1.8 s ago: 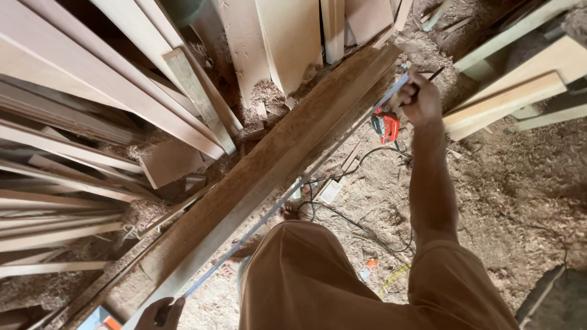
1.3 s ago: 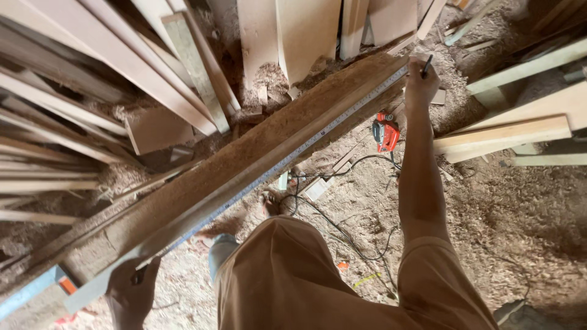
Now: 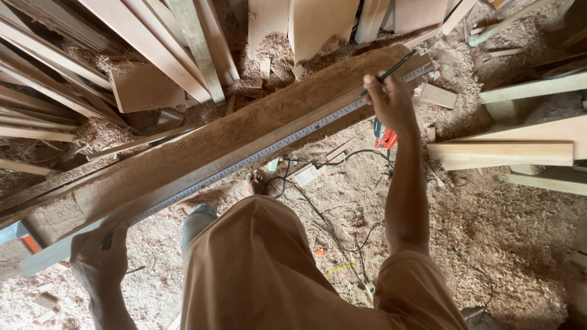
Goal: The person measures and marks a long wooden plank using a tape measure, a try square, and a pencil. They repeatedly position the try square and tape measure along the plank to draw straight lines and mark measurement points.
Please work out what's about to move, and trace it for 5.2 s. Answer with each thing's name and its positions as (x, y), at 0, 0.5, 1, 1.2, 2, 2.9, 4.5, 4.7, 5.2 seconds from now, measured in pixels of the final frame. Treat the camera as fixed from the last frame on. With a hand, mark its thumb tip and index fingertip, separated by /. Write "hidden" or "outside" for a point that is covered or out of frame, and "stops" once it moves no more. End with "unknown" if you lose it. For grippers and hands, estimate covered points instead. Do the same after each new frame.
red and black tape measure: (107, 239) (106, 241) (103, 241) (104, 241) (105, 242) (105, 243) (22, 289) (12, 293) outside
dark pencil: (388, 73) (374, 79) (368, 78) (368, 79) (353, 88) (352, 82) hidden (203, 131) (51, 254)
left hand: (119, 227)/(110, 229) (116, 231)/(108, 228) (115, 230)/(106, 227) (115, 232)/(106, 229) (117, 231)/(108, 231) (116, 233)/(108, 231) (40, 274)/(36, 272) (37, 273)/(33, 272) (27, 273)/(27, 268)
right hand: (369, 78)/(368, 88) (350, 86)/(352, 98) (349, 90)/(355, 101) (349, 91)/(354, 101) (334, 100)/(337, 110) (335, 95)/(339, 105) (312, 78)/(312, 86) (187, 145)/(193, 142) (34, 267)/(42, 264)

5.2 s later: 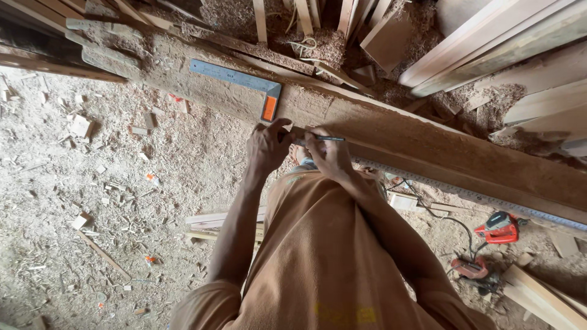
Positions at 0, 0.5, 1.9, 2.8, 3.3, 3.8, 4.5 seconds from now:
red and black tape measure: (283, 136) (293, 140) (286, 151) (243, 109) (222, 89) stops
dark pencil: (323, 138) (318, 135) (359, 170) (367, 173) (363, 171) (316, 150) (312, 151)
steel try square with orange handle: (249, 82) (249, 82) (249, 82) (249, 82) (227, 77) (243, 119) (268, 117)
left hand: (292, 132)/(289, 126) (286, 126)/(288, 128) (291, 151)/(282, 151) (260, 98)/(237, 88) (263, 89)/(249, 92) (240, 169)/(242, 161) (265, 150)/(270, 147)
right hand: (308, 136)/(305, 136) (304, 135)/(304, 131) (349, 146)/(350, 142) (356, 152)/(357, 148) (350, 153)/(353, 151) (319, 150)/(318, 142) (315, 150)/(316, 143)

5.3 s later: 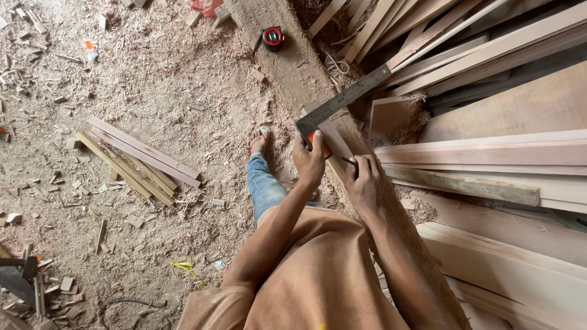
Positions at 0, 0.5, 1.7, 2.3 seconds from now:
dark pencil: (349, 162) (343, 107) (422, 278) outside
steel try square with orange handle: (332, 106) (355, 99) (428, 214) outside
left hand: (317, 134)/(317, 135) (324, 133)/(316, 135) (378, 258)/(388, 256) outside
right hand: (352, 164)/(353, 163) (334, 103)/(331, 111) (418, 270)/(405, 264) outside

